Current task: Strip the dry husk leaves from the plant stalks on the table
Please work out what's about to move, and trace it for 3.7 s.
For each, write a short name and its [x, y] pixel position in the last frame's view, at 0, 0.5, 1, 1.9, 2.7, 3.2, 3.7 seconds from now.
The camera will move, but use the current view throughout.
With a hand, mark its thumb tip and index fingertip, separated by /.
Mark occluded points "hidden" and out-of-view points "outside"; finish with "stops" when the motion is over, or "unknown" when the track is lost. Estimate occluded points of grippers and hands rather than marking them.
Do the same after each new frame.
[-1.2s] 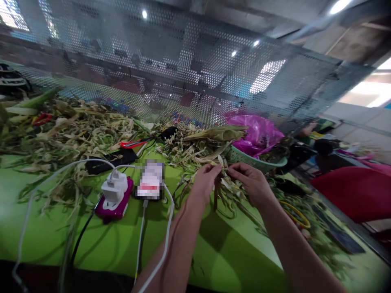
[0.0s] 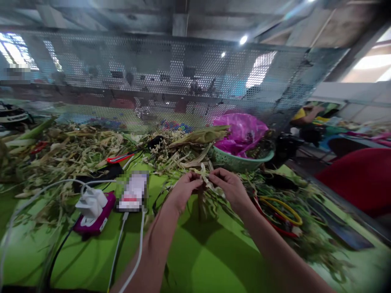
left hand: [206, 180]/[202, 179] [209, 180]/[203, 177] [207, 181]/[204, 181] [202, 176]/[197, 173] [207, 186]/[209, 184] [208, 178]/[205, 179] [207, 181]/[205, 180]

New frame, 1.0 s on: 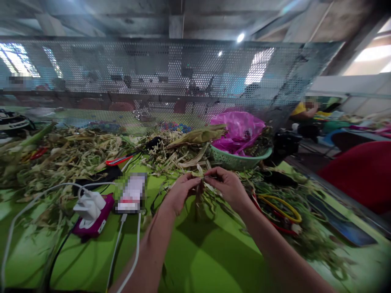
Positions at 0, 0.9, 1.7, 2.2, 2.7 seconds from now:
left hand: [203, 180]/[200, 180] [198, 175]/[194, 173] [204, 185]/[206, 183] [204, 177]/[201, 179] [202, 180]/[201, 179]

